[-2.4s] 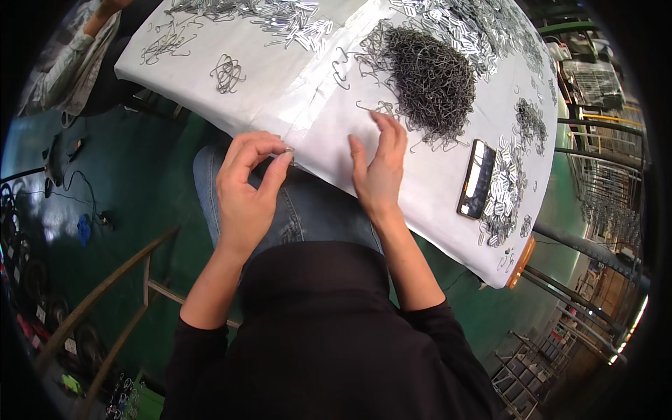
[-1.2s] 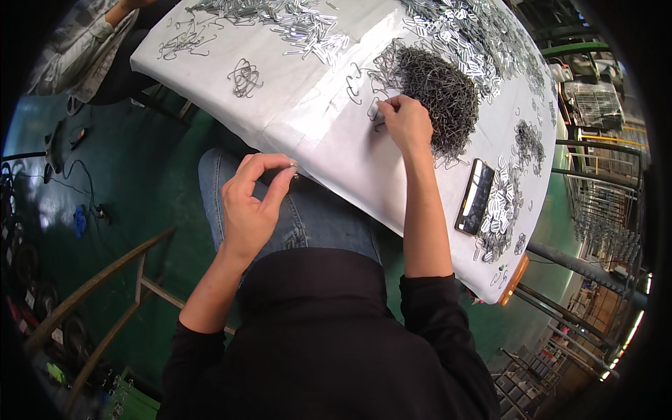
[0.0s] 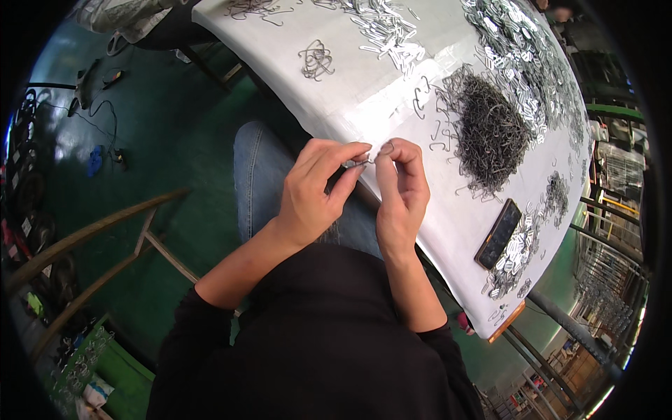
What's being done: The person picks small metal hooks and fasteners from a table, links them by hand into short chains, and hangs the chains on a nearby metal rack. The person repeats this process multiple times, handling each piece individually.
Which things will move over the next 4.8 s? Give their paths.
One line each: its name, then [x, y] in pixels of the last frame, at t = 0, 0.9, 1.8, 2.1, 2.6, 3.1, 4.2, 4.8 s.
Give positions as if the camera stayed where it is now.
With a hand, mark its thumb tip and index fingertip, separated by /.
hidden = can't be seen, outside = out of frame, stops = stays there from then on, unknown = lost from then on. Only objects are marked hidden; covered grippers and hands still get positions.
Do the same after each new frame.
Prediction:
flat silver fastener: hidden hidden hidden [376, 83] [362, 158] hidden hidden hidden
left hand: [357, 164]/[363, 147] [484, 382]/[517, 385] [359, 50]/[365, 45] [370, 88]/[369, 85] [352, 166]/[357, 154] [342, 172]/[349, 161] [345, 167]/[347, 156] [382, 53]/[384, 45]
right hand: [380, 158]/[382, 156] [393, 170]/[395, 170] [366, 175]/[369, 174] [362, 178]/[367, 175] [355, 179]/[363, 172] [429, 125]/[437, 129] [368, 150]/[367, 149] [367, 175]/[371, 171]

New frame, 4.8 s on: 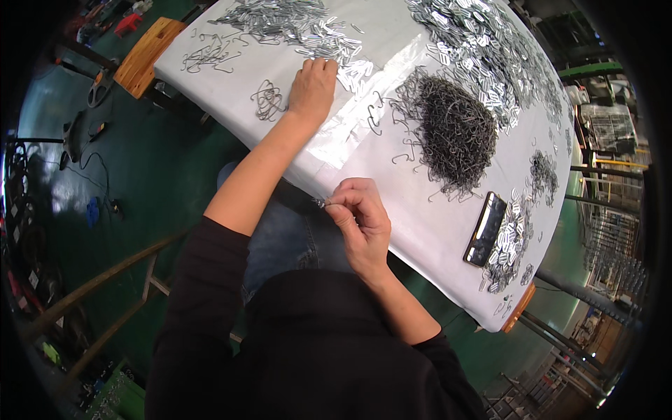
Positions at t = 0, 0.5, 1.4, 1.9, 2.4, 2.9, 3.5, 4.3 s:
chain of metal hooks and fasteners: [320, 203] [323, 216] [321, 195] [317, 191] [322, 196] [320, 199] [315, 222] [307, 232]
flat silver fastener: hidden [325, 122] [321, 193] hidden hidden hidden hidden hidden
flat silver fastener: hidden hidden hidden hidden hidden hidden [327, 90] [313, 198]
left hand: [333, 77]/[333, 69] [323, 130]/[325, 120] [316, 199]/[317, 187] [310, 197]/[313, 186] [316, 203]/[311, 181] [310, 108]/[312, 101] [322, 99]/[321, 93] [306, 205]/[307, 196]
right hand: [326, 205]/[329, 201] [329, 208]/[328, 202] [411, 137]/[414, 134] [409, 140]/[410, 142] [341, 181]/[337, 177] [336, 195]/[337, 194] [322, 210]/[324, 204] [316, 214]/[326, 205]

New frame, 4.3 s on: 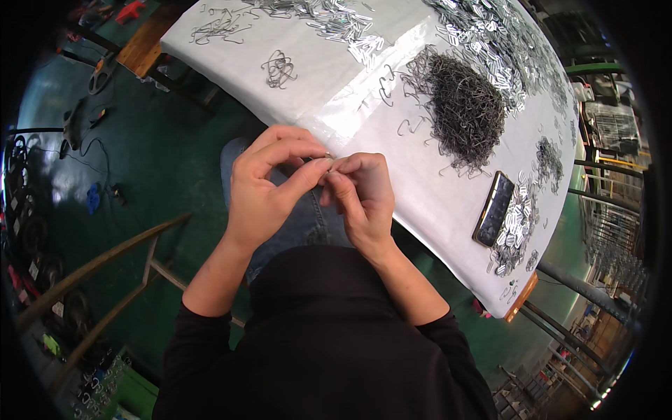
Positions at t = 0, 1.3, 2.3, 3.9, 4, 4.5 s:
chain of metal hooks and fasteners: [320, 194] [327, 159] [323, 174] [323, 171] [324, 173] [327, 167]
flat silver fastener: hidden hidden [357, 62] [315, 161] [316, 161] hidden
left hand: [321, 164]/[322, 155] [319, 164]/[319, 154] [349, 59]/[346, 54] [310, 167]/[313, 156] [311, 168]/[313, 157] [317, 166]/[319, 155]
right hand: [329, 176]/[340, 167] [341, 159]/[341, 163] [321, 189]/[321, 179] [424, 161]/[425, 163] [436, 164]/[438, 170] [428, 153]/[426, 158]

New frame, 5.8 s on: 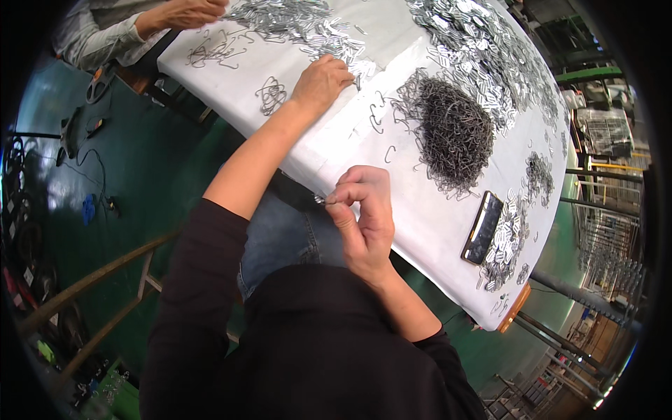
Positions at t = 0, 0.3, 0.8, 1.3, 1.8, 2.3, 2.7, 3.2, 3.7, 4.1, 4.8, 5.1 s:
chain of metal hooks and fasteners: [319, 199] [325, 195] [317, 195] [310, 192] [308, 188] [304, 185] [299, 185] [295, 187] [298, 183] [301, 182] [304, 175] [304, 183]
flat silver fastener: hidden [344, 97] [323, 178] hidden hidden hidden hidden hidden hidden hidden hidden hidden
dark wire hook: hidden hidden hidden hidden hidden hidden hidden hidden hidden hidden [314, 158] [320, 178]
left hand: [349, 83]/[351, 76] [340, 102]/[340, 97] [312, 185]/[316, 172] [292, 188]/[294, 174] [289, 187]/[290, 173] [288, 186]/[288, 174] [284, 186]/[286, 175] [284, 189]/[285, 179] [290, 187]/[294, 178] [294, 187]/[297, 177] [299, 181]/[301, 163] [291, 124]/[289, 108]
right hand: [326, 202]/[331, 199] [326, 198]/[333, 192] [319, 201]/[324, 194] [439, 151]/[440, 148] [407, 137]/[410, 136] [398, 123]/[396, 116] [384, 99]/[387, 95] [369, 124]/[373, 121] [383, 123]/[387, 119] [372, 139]/[375, 135] [311, 172]/[315, 165] [311, 181]/[319, 174]

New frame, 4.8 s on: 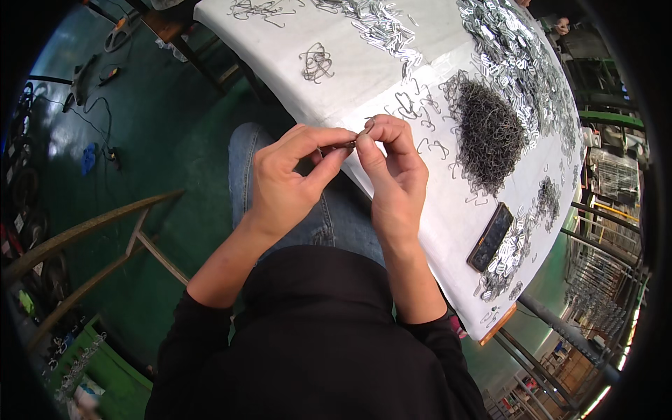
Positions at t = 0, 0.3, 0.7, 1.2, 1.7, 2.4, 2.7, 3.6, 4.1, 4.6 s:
chain of metal hooks and fasteners: [350, 145] [351, 152] [348, 170] [347, 174] [344, 174] [342, 171] [340, 169] [342, 160] [336, 157] [334, 160]
dark wire hook: [365, 129] [369, 151] hidden hidden hidden hidden hidden hidden hidden hidden
flat silver fastener: hidden hidden hidden [359, 98] [344, 145] [344, 160] [340, 161] hidden hidden hidden
left hand: [340, 151]/[348, 132] [338, 92]/[339, 76] [401, 66]/[393, 57] [358, 107]/[361, 95] [341, 156]/[344, 146] [337, 167]/[343, 157] [337, 167]/[342, 154] [331, 159]/[334, 148] [322, 156]/[324, 145] [317, 158]/[321, 145]
right hand: [360, 143]/[364, 137] [358, 153]/[368, 146] [347, 177]/[356, 172] [347, 185]/[355, 179] [345, 183]/[354, 177] [342, 177]/[351, 172] [340, 177]/[351, 169] [397, 98]/[399, 98] [430, 113]/[434, 112] [452, 102]/[454, 100]

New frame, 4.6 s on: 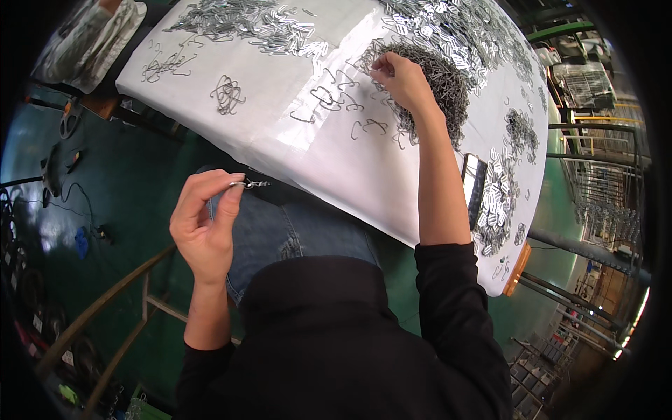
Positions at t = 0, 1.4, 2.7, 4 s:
chain of metal hooks and fasteners: [253, 185] [260, 182] [253, 183] [87, 197]
dark wire hook: hidden hidden [373, 131] [32, 168]
left hand: [239, 189]/[235, 177] [221, 182]/[223, 171] [242, 176]/[241, 165] [66, 166]/[57, 168]
right hand: [375, 74]/[377, 71] [454, 160]/[452, 156] [375, 130]/[370, 131] [33, 167]/[33, 160]

